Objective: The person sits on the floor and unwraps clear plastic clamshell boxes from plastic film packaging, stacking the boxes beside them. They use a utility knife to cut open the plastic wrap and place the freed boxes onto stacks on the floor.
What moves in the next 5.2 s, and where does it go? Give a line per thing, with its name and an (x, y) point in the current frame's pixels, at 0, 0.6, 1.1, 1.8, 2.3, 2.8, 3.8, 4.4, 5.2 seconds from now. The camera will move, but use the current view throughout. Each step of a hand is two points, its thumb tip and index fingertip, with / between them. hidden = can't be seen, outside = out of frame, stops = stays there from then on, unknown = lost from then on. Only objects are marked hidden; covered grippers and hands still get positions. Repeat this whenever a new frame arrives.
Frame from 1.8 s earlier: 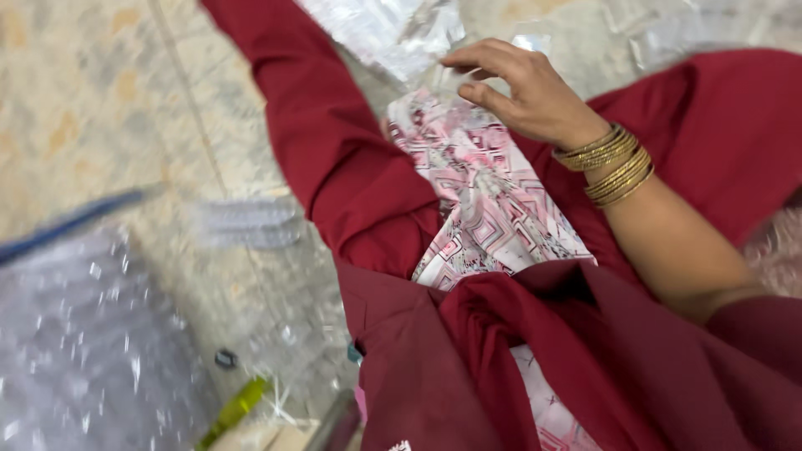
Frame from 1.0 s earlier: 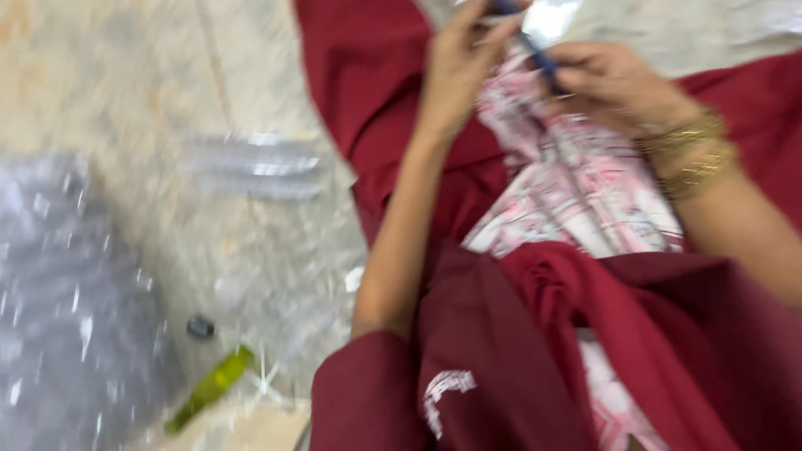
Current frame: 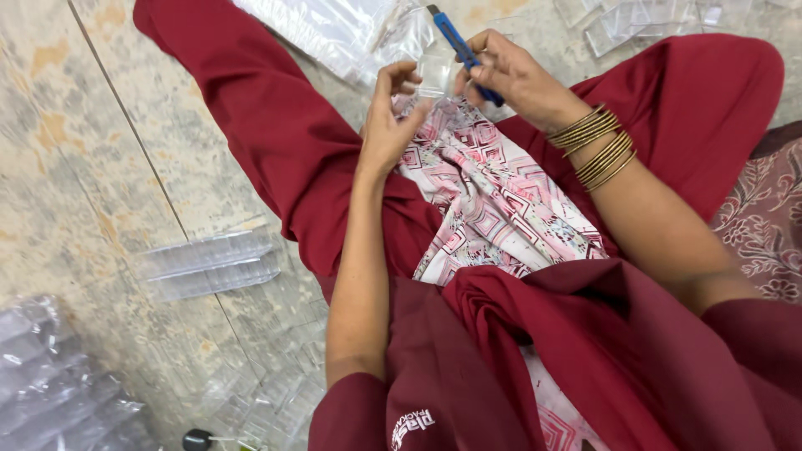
blue utility knife: (464, 53) (434, 63) (439, 95) (454, 111) (452, 111) (451, 113) (472, 93) (459, 131) (459, 147)
small clear plastic box: (432, 78) (429, 109) (391, 112) (411, 118) (410, 122) (411, 123) (424, 126) (433, 159) (428, 160)
left hand: (429, 109)/(415, 77) (399, 79)/(419, 62) (347, 91)/(383, 85) (403, 106)/(401, 99) (395, 115)/(399, 102) (386, 117)/(401, 109) (398, 90)/(436, 96) (421, 124)/(448, 158) (421, 124)/(440, 158)
right hand: (472, 73)/(463, 69) (440, 79)/(446, 85) (460, 107)/(439, 96) (432, 159)/(459, 124) (432, 159)/(460, 120) (431, 158)/(455, 123) (445, 113)/(446, 124) (463, 179)/(463, 126) (456, 180)/(466, 146)

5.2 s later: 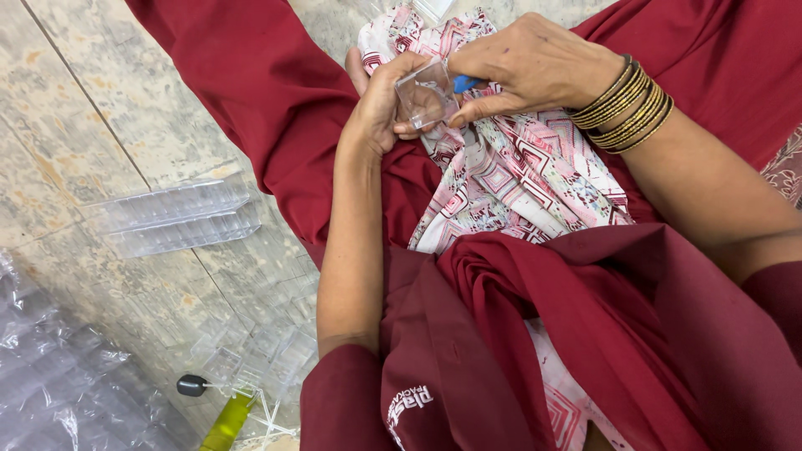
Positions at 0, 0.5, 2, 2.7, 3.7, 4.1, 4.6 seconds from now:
blue utility knife: (466, 83) (476, 22) (477, 25) (481, 15) outside outside (455, 27)
small clear plastic box: (426, 96) (415, 34) (427, 38) (428, 56) (400, 22) (398, 8) (380, 13)
left hand: (419, 48)/(440, 93) (385, 41)/outside (424, 77)/(401, 4) (388, 12)/(438, 4) outside (386, 6)/outside (396, 19)/outside
right hand: (461, 125)/(474, 81) (450, 87)/(487, 37) (455, 80)/(491, 39) (443, 44)/(447, 31) outside outside (488, 68)/(439, 22)

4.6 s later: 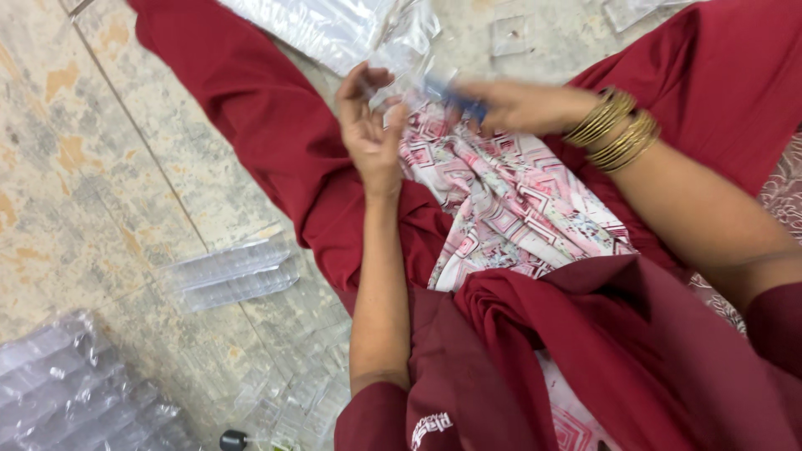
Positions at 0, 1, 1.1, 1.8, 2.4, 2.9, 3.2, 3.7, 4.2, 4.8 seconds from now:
blue utility knife: (456, 99) (462, 121) stops
small clear plastic box: (391, 98) (401, 127) (406, 127) (423, 130) (430, 149) (419, 143) (422, 146) (427, 149) (420, 141) (419, 152)
left hand: (403, 101)/(362, 62) (339, 102)/(415, 104) (347, 99)/(416, 106) (384, 83)/(443, 103) (413, 90)/(437, 76) (376, 82)/(426, 84) (371, 80)/(431, 97) (404, 98)/(430, 112) (381, 84)/(434, 98) (398, 86)/(432, 69)
right hand: (487, 128)/(441, 97) (458, 101)/(452, 30) (444, 119)/(424, 51) (505, 13)/(518, 3) (453, 81)/(439, 78) (482, 34)/(457, 26) (467, 101)/(449, 58) (448, 133)/(442, 85) unknown

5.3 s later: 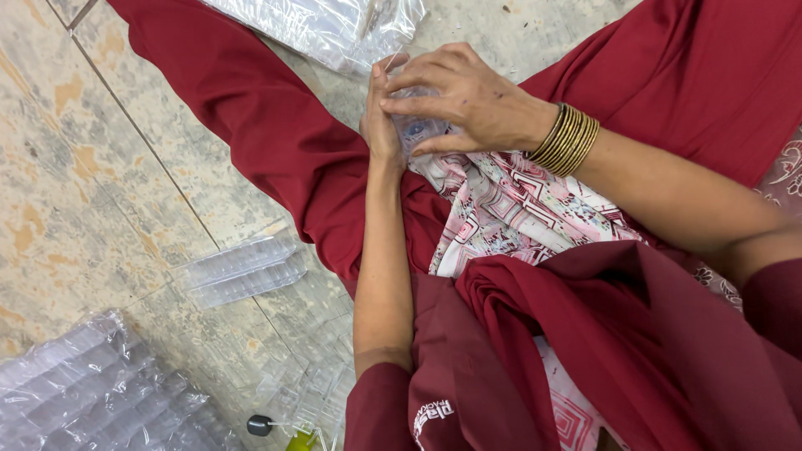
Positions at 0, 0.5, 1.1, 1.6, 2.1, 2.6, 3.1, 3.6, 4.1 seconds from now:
small clear plastic box: (420, 119) (398, 95) (396, 75) (404, 93) (411, 110) (418, 126) (419, 139) (417, 128) (423, 137)
small clear plastic box: hidden hidden hidden hidden hidden hidden hidden outside (432, 65)
left hand: (371, 72)/(399, 57) (353, 78)/(355, 61) (381, 64)/(356, 48) unknown
right hand: (424, 155)/(387, 108) (422, 119)/(424, 94) (425, 96)/(433, 85) unknown

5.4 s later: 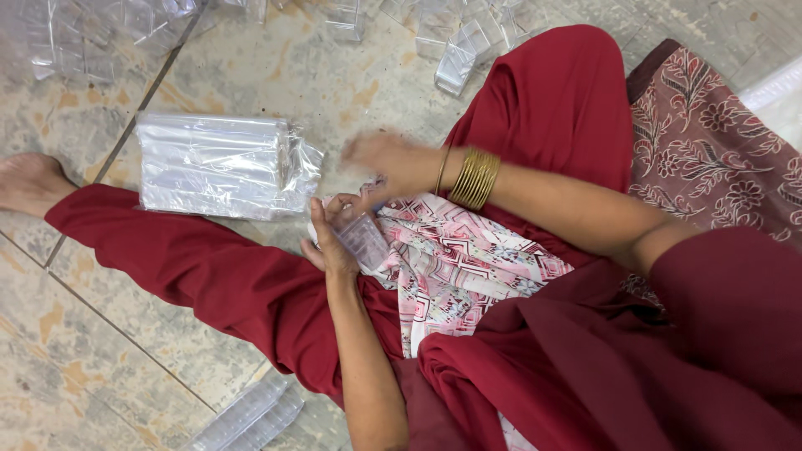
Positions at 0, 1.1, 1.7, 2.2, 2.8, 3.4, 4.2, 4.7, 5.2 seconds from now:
small clear plastic box: (362, 241) (355, 228) (362, 225) (357, 236) (361, 231) (347, 237) (359, 230) (356, 233) (344, 238)
left hand: (305, 205)/(355, 203) (308, 194)/(330, 167) (310, 198)/(321, 179) (302, 201)/(347, 179) (295, 206)/(352, 185) (290, 208)/(353, 195) (295, 205)/(350, 197) (298, 210)/(337, 193) (319, 203)/(350, 190)
right hand: (364, 195)/(345, 149) (360, 175)/(328, 142) (379, 225)/(337, 201) (364, 207)/(320, 165) (373, 214)/(331, 187) (366, 206)/(322, 171) (374, 186)/(354, 149) (370, 228)/(322, 195) unknown

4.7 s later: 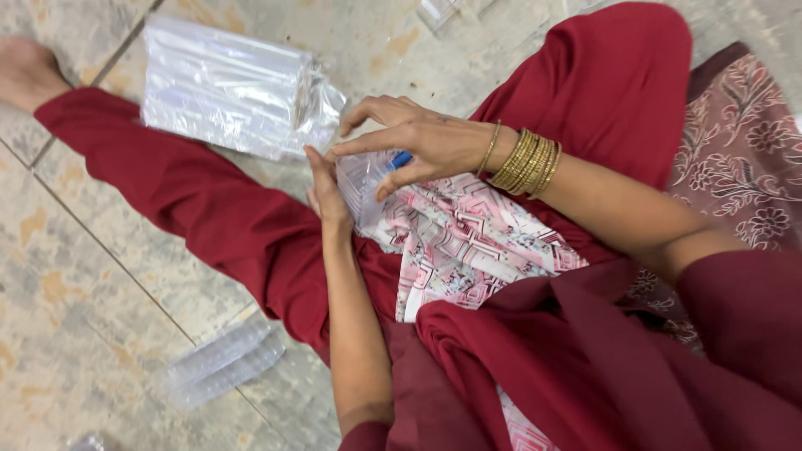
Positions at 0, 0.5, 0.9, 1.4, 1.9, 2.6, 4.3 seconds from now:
small clear plastic box: (363, 190) (352, 193) (366, 186) (380, 181) (376, 181) (355, 193) (360, 183)
left hand: (307, 154)/(350, 145) (333, 150)/(366, 143) (327, 152)/(374, 143) (348, 142)/(364, 126) (346, 143)/(360, 133) (322, 152)/(371, 133) (317, 154)/(350, 141)

